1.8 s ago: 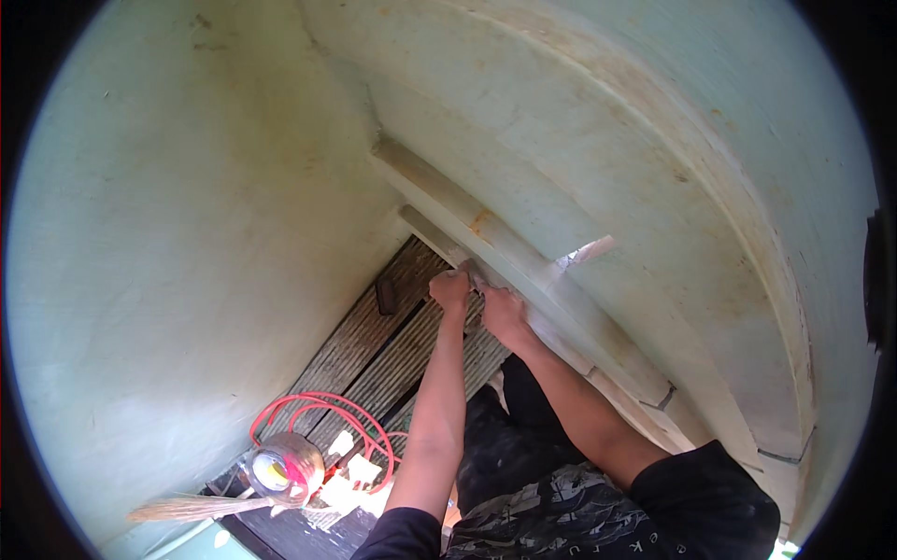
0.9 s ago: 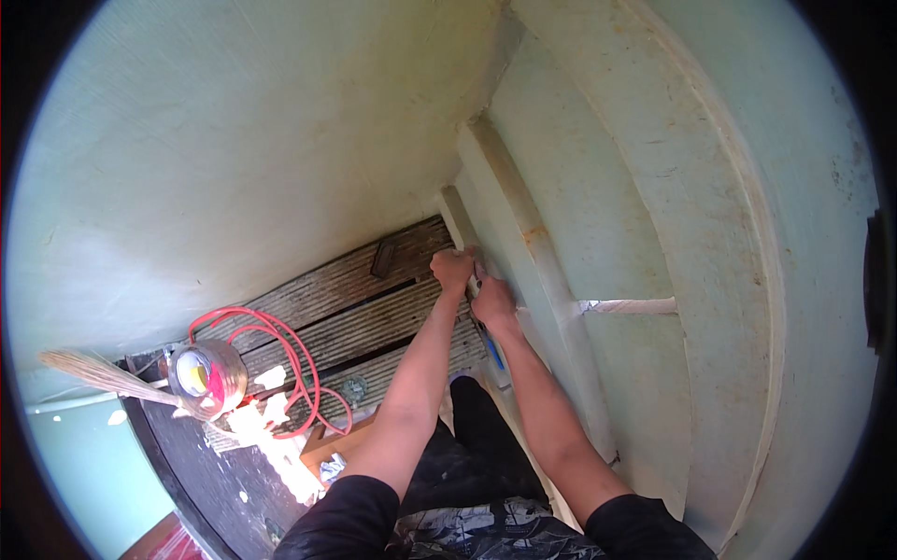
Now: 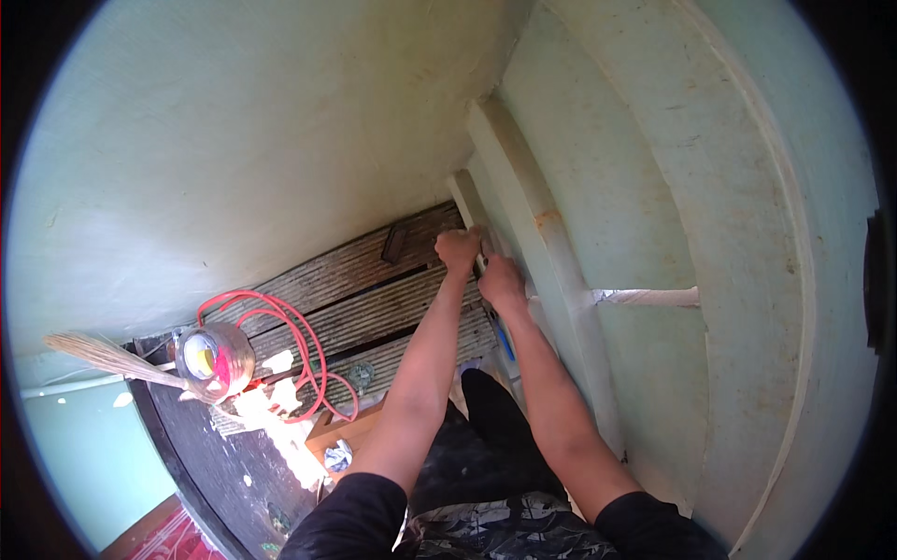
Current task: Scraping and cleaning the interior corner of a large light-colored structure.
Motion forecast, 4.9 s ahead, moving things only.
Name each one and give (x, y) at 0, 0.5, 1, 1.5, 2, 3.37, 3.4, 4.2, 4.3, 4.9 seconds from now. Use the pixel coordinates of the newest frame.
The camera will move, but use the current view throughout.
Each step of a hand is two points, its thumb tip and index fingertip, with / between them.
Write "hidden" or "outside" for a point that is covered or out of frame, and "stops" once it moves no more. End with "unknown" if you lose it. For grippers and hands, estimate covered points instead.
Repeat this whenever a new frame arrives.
left hand: (475, 231)/(464, 244) (480, 235)/(469, 249) (481, 242)/(473, 257) (474, 235)/(468, 255) (475, 244)/(474, 256) (475, 243)/(467, 256) (471, 235)/(465, 249) (479, 244)/(476, 260) (477, 245)/(473, 263) (476, 240)/(468, 256)
right hand: (488, 277)/(483, 245) (491, 287)/(489, 258) (493, 289)/(491, 259) (486, 284)/(483, 260) (484, 277)/(483, 250) (487, 277)/(489, 250) (483, 272)/(486, 245) (497, 273)/(498, 254) (492, 275)/(492, 257) (484, 278)/(484, 267)

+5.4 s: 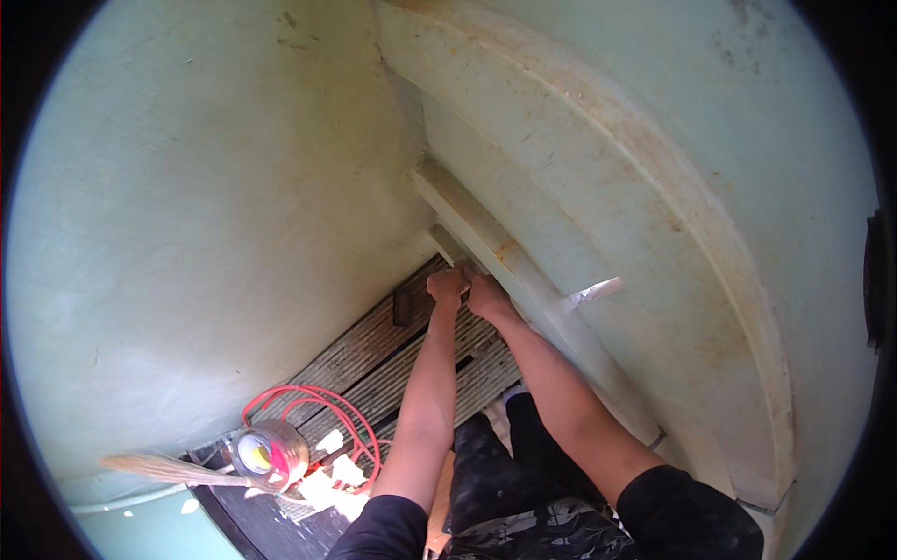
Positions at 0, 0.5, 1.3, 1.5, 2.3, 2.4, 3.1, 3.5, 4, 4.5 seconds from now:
metal scraper with black and yellow handle: (469, 276) (514, 386) (575, 433) (583, 433) (586, 456) (587, 452) (574, 453) (575, 447) (589, 430) (587, 441)
left hand: (457, 278)/(449, 292) (447, 372)/(441, 347) (518, 366)/(522, 342) (530, 382)/(537, 360) (495, 343)/(494, 317) (493, 337)/(494, 310) (463, 287)/(453, 260) (478, 303)/(474, 278) (533, 355)/(521, 332) (554, 377)/(541, 356)
right hand: (474, 299)/(468, 279) (524, 405)/(520, 379) (576, 454)/(580, 430) (587, 455)/(586, 435) (591, 470)/(583, 447) (591, 469)/(583, 446) (574, 474)/(572, 451) (576, 467)/(572, 446) (589, 450)/(586, 428) (587, 450)/(580, 433)

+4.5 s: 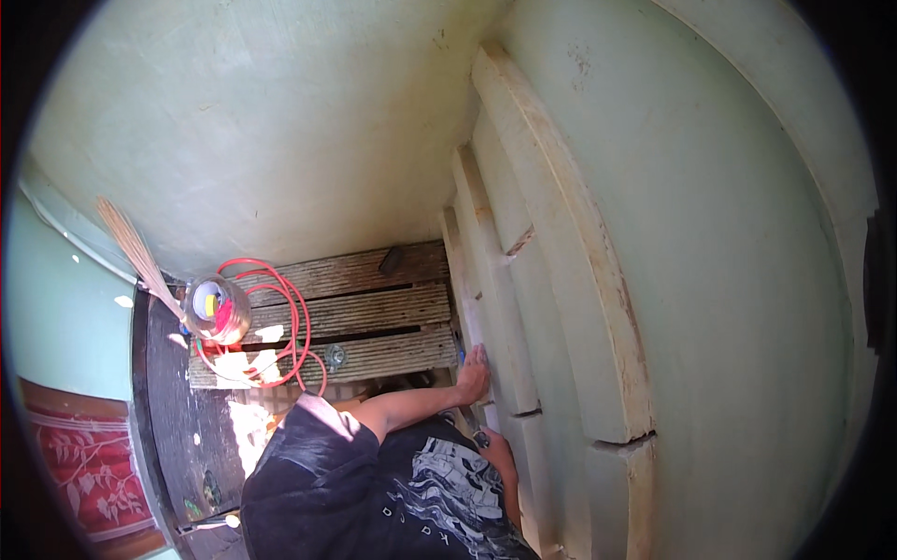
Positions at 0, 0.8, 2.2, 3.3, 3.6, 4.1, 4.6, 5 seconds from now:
metal scraper with black and yellow handle: (479, 437) (474, 439) (475, 443) (458, 339) (451, 330) (466, 288) (460, 287) (458, 279)
left hand: (482, 374)/(480, 350) (494, 411)/(491, 391) (477, 362)/(476, 352) (441, 318)/(442, 320) (447, 305)/(450, 315) (454, 266)/(456, 273) (453, 261)/(454, 269) (449, 255)/(450, 263)
right hand: (475, 444)/(478, 426) (468, 445)/(472, 428) (471, 460)/(475, 443) (439, 346)/(440, 343) (441, 347)/(444, 349) (457, 299)/(467, 299) (454, 296)/(462, 297) (454, 291)/(457, 295)

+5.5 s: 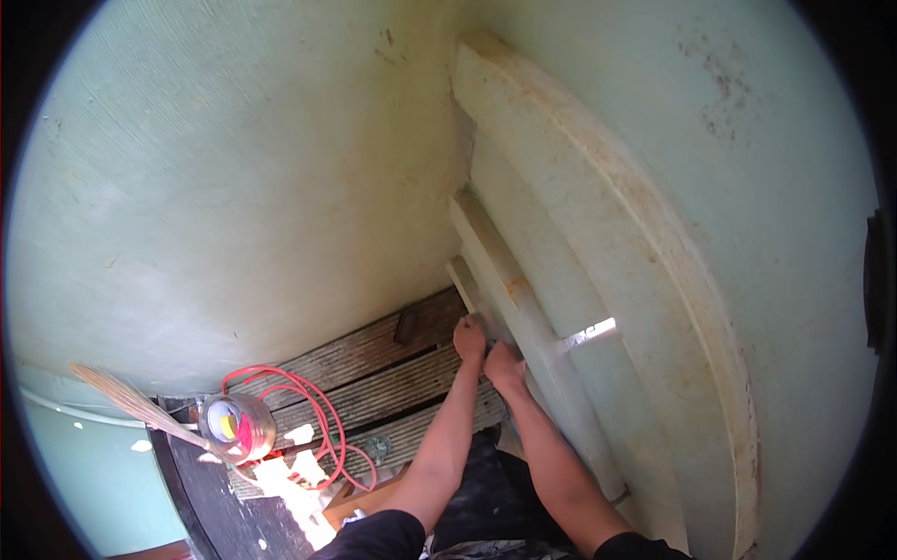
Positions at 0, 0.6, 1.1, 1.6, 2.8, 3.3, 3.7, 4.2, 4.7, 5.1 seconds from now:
right hand: (486, 357)/(494, 357) (481, 348)/(490, 348) (487, 358)/(493, 359) (486, 359)/(490, 360) (483, 357)/(490, 358) (483, 353)/(491, 352) (477, 352)/(487, 350) (487, 358)/(490, 358) (488, 355)/(493, 352) (488, 354)/(488, 327)

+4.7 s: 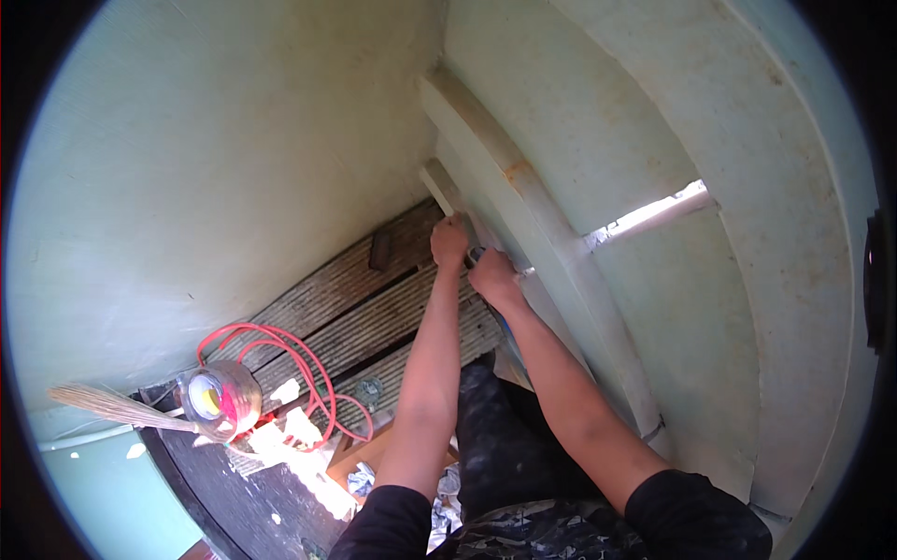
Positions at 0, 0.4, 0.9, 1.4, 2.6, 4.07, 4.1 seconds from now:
left hand: (456, 216)/(455, 227) (455, 213)/(456, 223) (453, 216)/(456, 222) (461, 222)/(463, 225) (466, 226)/(466, 232) (467, 238)/(470, 230) (467, 235)/(470, 226)
right hand: (478, 271)/(483, 268) (478, 270)/(476, 239) (479, 270)/(469, 235) (486, 280)/(476, 241) (498, 278)/(487, 245) (492, 285)/(485, 250) (493, 283)/(485, 247)

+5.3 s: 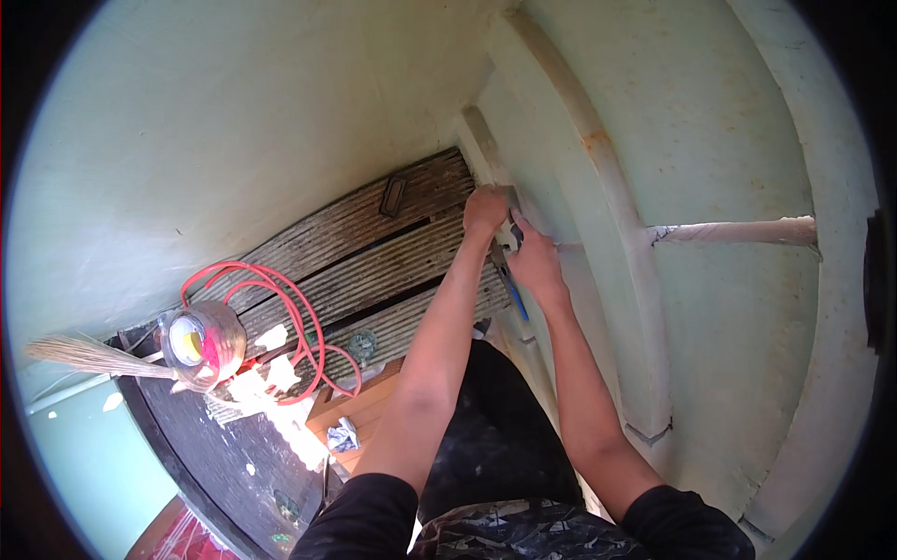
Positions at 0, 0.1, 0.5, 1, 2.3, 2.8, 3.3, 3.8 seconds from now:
metal scraper with black and yellow handle: (513, 220) (511, 225) (511, 212) (495, 187) (488, 184) (490, 164) (493, 168) (495, 200)
left hand: (497, 186)/(494, 196) (497, 188)/(493, 196) (492, 179)/(489, 187) (483, 166)/(479, 175) (348, 88)/(353, 69) (448, 218)/(451, 205) (456, 252)/(456, 239) (467, 275)/(467, 264)
right hand: (521, 254)/(517, 213) (521, 252)/(516, 212) (518, 238)/(511, 198) (509, 226)/(503, 185) (497, 207)/(487, 168) (495, 189)/(486, 150) (496, 201)/(488, 160) (503, 225)/(494, 180)

